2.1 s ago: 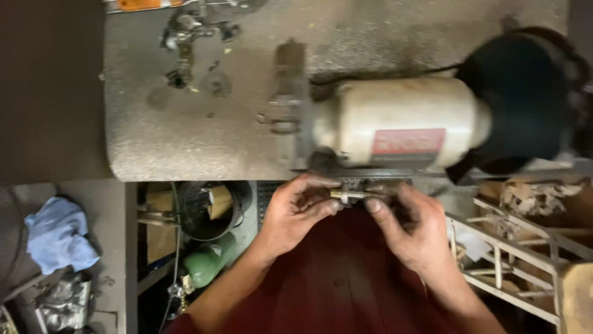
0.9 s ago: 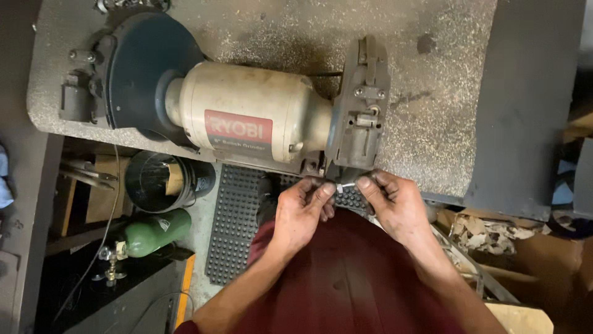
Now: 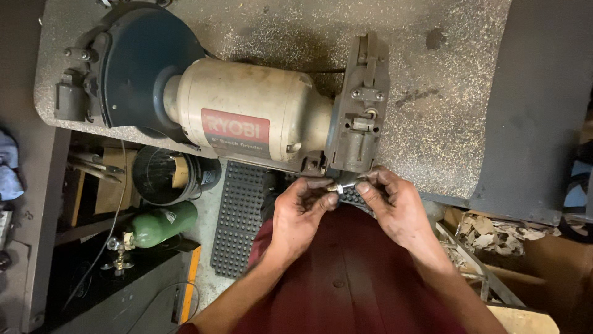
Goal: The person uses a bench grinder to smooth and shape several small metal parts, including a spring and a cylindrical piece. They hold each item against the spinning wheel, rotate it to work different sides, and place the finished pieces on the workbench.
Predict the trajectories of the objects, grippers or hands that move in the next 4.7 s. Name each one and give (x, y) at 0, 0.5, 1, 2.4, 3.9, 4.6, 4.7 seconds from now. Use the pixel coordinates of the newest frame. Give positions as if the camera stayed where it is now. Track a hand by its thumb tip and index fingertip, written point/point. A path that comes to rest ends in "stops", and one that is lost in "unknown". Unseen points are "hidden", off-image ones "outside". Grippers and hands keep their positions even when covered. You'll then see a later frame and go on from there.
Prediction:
cylindrical metal fitting with hex collar: (342, 187) (342, 189) (342, 187) (337, 186) (338, 187) (307, 194) (288, 194)
left hand: (335, 194)/(330, 183) (332, 188)/(331, 195) (327, 174)/(333, 206) (321, 181)/(322, 198) (321, 184)/(324, 197) (292, 187)/(295, 202) (274, 190)/(282, 203)
right hand: (358, 185)/(360, 190) (359, 184)/(365, 198) (365, 180)/(371, 200) (361, 178)/(356, 205) (360, 186)/(352, 199) (296, 217)/(309, 204) (277, 216)/(293, 196)

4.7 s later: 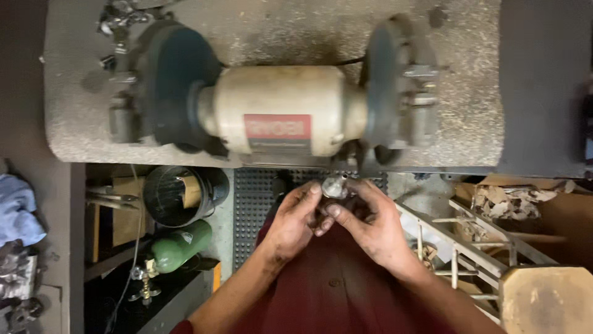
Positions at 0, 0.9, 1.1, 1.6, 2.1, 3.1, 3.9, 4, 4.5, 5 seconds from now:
cylindrical metal fitting with hex collar: (335, 186) (196, 179) (195, 163) (196, 157) (197, 154) (189, 153) (187, 154) (192, 156) (191, 157) (197, 160)
left hand: (319, 185)/(328, 196) (190, 184)/(199, 180) (187, 168)/(197, 168) (196, 160)/(199, 164) (197, 158)/(198, 164) (185, 156)/(184, 159) (188, 156)/(192, 158) (189, 157)/(190, 160) (184, 155)/(184, 162) (193, 160)/(194, 166)
right hand: (329, 209)/(339, 188) (193, 195)/(203, 180) (192, 175)/(205, 167) (193, 165)/(197, 178) (191, 166)/(203, 181) (191, 165)/(196, 176) (186, 160)/(183, 176) (193, 164)/(197, 177) (197, 173)/(209, 170) (195, 172)/(209, 172)

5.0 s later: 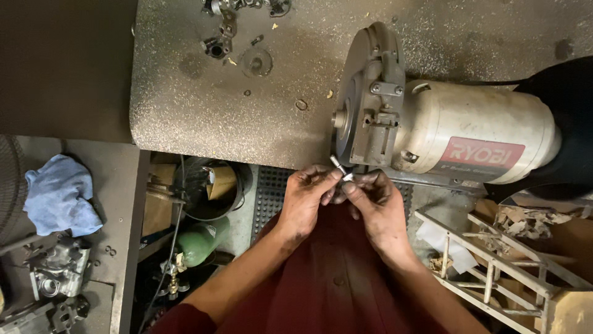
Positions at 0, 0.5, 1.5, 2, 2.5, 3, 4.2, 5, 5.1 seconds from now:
left hand: (342, 171)/(336, 176) (344, 174)/(342, 175) (350, 176)/(349, 180) (343, 177)/(344, 183) (347, 174)/(349, 175) (343, 171)/(343, 175) (346, 177)/(345, 182) (345, 174)/(345, 177) (344, 173)/(344, 176)
right hand: (346, 184)/(350, 184) (343, 189)/(360, 184) (360, 180)/(348, 200) (344, 193)/(362, 190) (356, 179)/(347, 204) (344, 192)/(355, 185) (345, 192)/(357, 186) (344, 191)/(356, 185) (346, 191)/(361, 184)

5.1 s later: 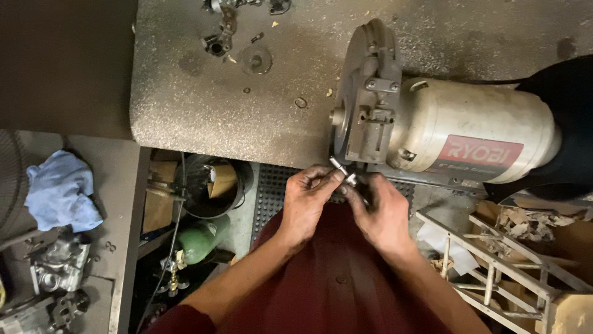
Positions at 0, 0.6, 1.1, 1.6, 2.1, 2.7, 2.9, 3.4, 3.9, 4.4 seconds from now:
cylindrical metal fitting with hex collar: (345, 173) (343, 174) (353, 183) (356, 185) (363, 196) (372, 201) (381, 212) (356, 222) (240, 180) (198, 134)
left hand: (341, 172)/(340, 175) (341, 172)/(342, 176) (349, 179)/(348, 182) (355, 187)/(350, 183) (362, 201)/(362, 185) (360, 206)/(358, 188) (371, 218)/(371, 205) (335, 207)/(332, 234) (226, 182)/(232, 175) (178, 123)/(183, 145)
right hand: (343, 190)/(358, 183) (342, 193)/(353, 187) (353, 201)/(362, 196) (356, 200)/(364, 198) (355, 202)/(362, 194) (374, 214)/(385, 201) (380, 222)/(392, 206) (367, 232)/(376, 215) (245, 193)/(251, 173) (203, 143)/(214, 132)

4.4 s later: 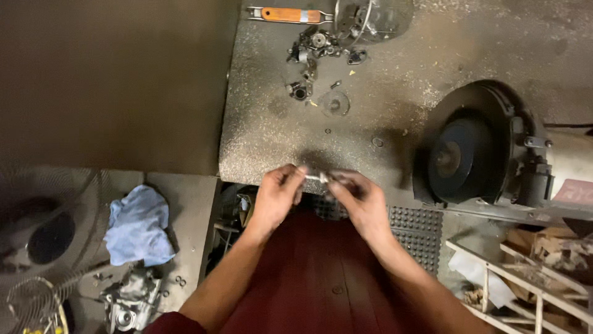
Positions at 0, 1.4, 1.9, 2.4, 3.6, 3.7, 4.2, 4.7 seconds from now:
cylindrical metal fitting with hex collar: (319, 177) (302, 116) (354, 18) hidden hidden hidden hidden hidden
metal coil spring: (303, 55) (303, 55) (303, 55) (304, 59) (337, 150) (344, 162) (402, 206) (443, 221)
left hand: (303, 167)/(303, 187) (273, 139)/(275, 135) (262, 136)/(269, 139) (258, 148)/(261, 154) (338, 154)/(336, 141) (347, 161)/(347, 152) (409, 198)/(428, 192) (443, 217)/(437, 206)
right hand: (325, 186)/(329, 175) (303, 119)/(302, 123) (356, 20)/(337, 25) (299, 71)/(309, 59) (340, 158)/(342, 139) (357, 169)/(360, 151) (395, 218)/(406, 213) (443, 230)/(450, 227)

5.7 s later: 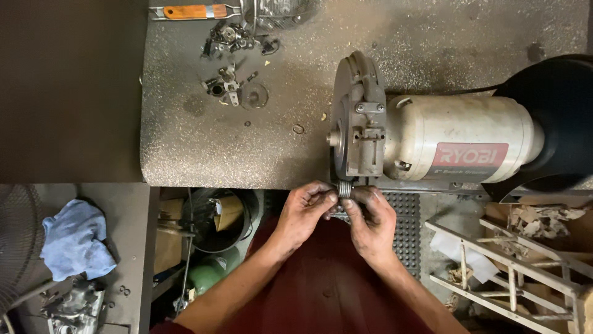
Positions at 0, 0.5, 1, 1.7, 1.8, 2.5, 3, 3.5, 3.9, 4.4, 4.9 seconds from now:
left hand: (337, 197)/(338, 196) (340, 199)/(342, 201) (341, 200)/(340, 202) (342, 186)/(339, 195) stops

